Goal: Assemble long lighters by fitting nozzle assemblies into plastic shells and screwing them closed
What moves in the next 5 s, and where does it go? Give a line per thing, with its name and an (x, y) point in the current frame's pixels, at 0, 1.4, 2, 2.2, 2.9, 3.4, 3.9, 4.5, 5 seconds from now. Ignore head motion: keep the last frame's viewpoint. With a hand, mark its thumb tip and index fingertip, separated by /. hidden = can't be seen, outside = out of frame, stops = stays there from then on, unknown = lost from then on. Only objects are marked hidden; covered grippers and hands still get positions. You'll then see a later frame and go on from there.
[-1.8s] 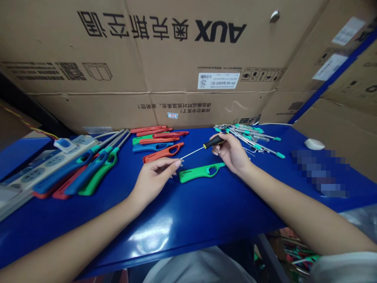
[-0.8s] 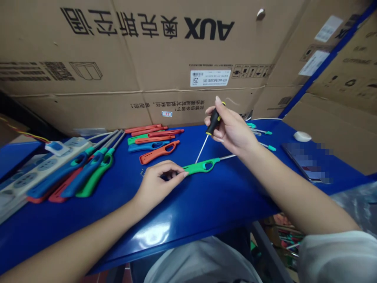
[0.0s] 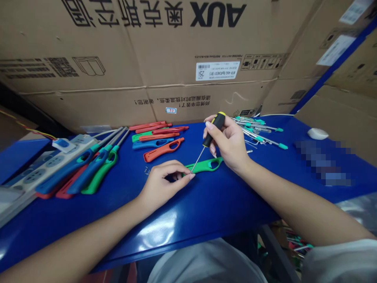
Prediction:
black and yellow screwdriver: (209, 139) (196, 146) (199, 141) (198, 144) (195, 150) (191, 154) (197, 155) (194, 151) (201, 155)
green long lighter: (206, 165) (203, 166) (203, 172) (201, 174) (200, 175) (201, 172) (200, 176) stops
left hand: (194, 175)/(193, 176) (198, 182)/(196, 182) stops
right hand: (206, 122)/(209, 122) (193, 153)/(189, 120) (196, 147)/(196, 118) (194, 151)/(192, 123) (193, 159)/(188, 132) (189, 165)/(180, 140) (189, 164)/(180, 139) (191, 157)/(180, 137) (189, 165)/(182, 139)

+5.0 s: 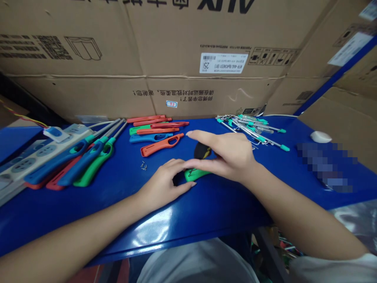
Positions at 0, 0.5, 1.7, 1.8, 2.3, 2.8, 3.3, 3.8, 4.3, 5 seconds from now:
black and yellow screwdriver: (201, 153) (192, 150) (190, 155) (190, 153) (191, 152) (197, 150) (193, 150) (218, 144) (203, 157) (197, 160)
green long lighter: (199, 173) (202, 171) (204, 168) (199, 174) (199, 174) (201, 174) (203, 172) (209, 169) (206, 170) (201, 173)
right hand: (187, 163)/(182, 135) (194, 149)/(176, 128) (186, 166)/(175, 147) (190, 157)/(176, 138) (189, 155)/(174, 141) (186, 159)/(181, 137) (195, 147)/(176, 128) (227, 116)/(209, 117) (203, 140)/(195, 141) (197, 151)/(179, 139)

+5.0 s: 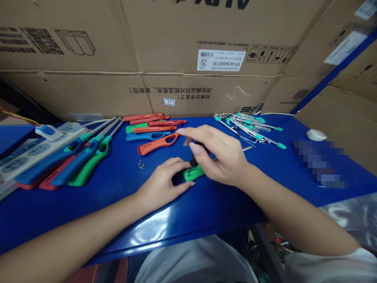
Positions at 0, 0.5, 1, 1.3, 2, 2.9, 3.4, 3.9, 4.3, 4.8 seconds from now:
black and yellow screwdriver: (194, 158) (191, 153) (189, 152) (204, 144) (226, 121) (228, 140) (227, 139) (224, 132) (220, 126) (222, 125)
green long lighter: (199, 171) (195, 174) (200, 171) (203, 170) (192, 165) (108, 156) (67, 152) (58, 163) (62, 157) (62, 157)
left hand: (193, 181)/(194, 171) (193, 180)/(194, 172) (193, 181)/(194, 172) (188, 183)/(195, 169) (170, 178)/(184, 166) unknown
right hand: (194, 149)/(176, 137) (187, 157)/(166, 134) (190, 151)/(172, 132) (192, 139)/(197, 128) (218, 122)/(221, 121) (223, 140)/(226, 141) (223, 140)/(226, 141) (222, 133)/(225, 135) (217, 127)/(219, 128) (220, 124)/(221, 126)

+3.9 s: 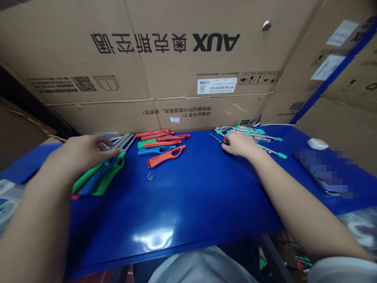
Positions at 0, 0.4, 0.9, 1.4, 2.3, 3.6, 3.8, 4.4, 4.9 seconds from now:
green long lighter: (90, 175) (96, 169) stops
red lighter shell half: (166, 156) (167, 156) (168, 155) (168, 155) (167, 155) (197, 173) (197, 170) (203, 185) (197, 183)
red lighter shell half: hidden hidden hidden hidden hidden (196, 175) (197, 174) (194, 166) (196, 164)
left hand: (124, 148)/(110, 149) (164, 163)/(161, 158) (162, 162)/(162, 155) (162, 161)/(164, 155) (161, 161)/(162, 155) (187, 179)/(187, 168) (187, 181)/(186, 166) (184, 174)/(183, 164) (187, 177)/(189, 169)
right hand: (224, 145)/(226, 147) (219, 139)/(221, 141) (221, 136)/(223, 139) (235, 137)/(233, 137) (251, 136)/(252, 134) (211, 181)/(215, 178) (209, 175)/(214, 175) (209, 177)/(217, 180) (220, 141)/(223, 145)

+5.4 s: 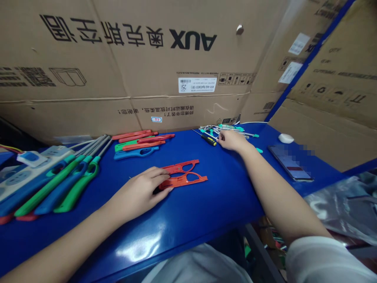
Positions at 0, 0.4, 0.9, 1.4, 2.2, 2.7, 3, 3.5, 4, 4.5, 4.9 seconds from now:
red lighter shell half: (181, 181) (179, 178) (176, 177) (170, 180) stops
metal nozzle assembly with teal tip: hidden (214, 128) (213, 118) (186, 149) (180, 154) (176, 167) (175, 164) (178, 166) (175, 170) stops
left hand: (170, 187)/(173, 181) (169, 184)/(171, 179) (166, 185)/(168, 177) (173, 173)/(176, 184) (159, 168)/(160, 166) (162, 170)/(164, 168) (158, 169)/(163, 163) (159, 173)/(165, 165) (163, 177)/(170, 171) (162, 176)/(170, 169) (165, 178)/(171, 172)
right hand: (218, 141)/(219, 142) (218, 129)/(224, 135) (213, 124)/(212, 124) (175, 160)/(178, 158) (167, 165)/(173, 176) (175, 173)/(176, 172) (178, 168)/(175, 167) (180, 170)/(178, 167) (181, 170)/(180, 173) (181, 172)/(182, 171) (180, 173)/(181, 173)

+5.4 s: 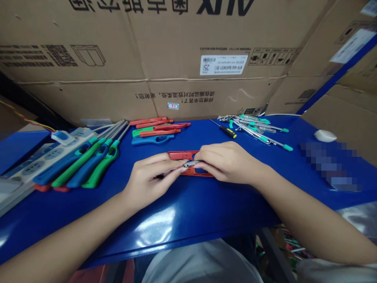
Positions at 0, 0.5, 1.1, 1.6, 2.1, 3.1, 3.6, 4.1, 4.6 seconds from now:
metal nozzle assembly with teal tip: (194, 163) (204, 165) (221, 154) (220, 154) (218, 154) (218, 161) (219, 166) (219, 165) (219, 163)
left hand: (184, 168)/(190, 165) (187, 175)/(193, 171) (188, 175)/(192, 163) (186, 177)/(190, 160) (186, 177)/(191, 159) (185, 179)/(194, 162) (187, 178)/(194, 168) stops
right hand: (198, 166)/(198, 164) (188, 175)/(212, 174) (211, 157)/(231, 158) (211, 158)/(227, 160) (211, 159)/(224, 159) (212, 169)/(227, 165) (214, 176)/(227, 170) (214, 176)/(228, 169) (213, 172)/(226, 167)

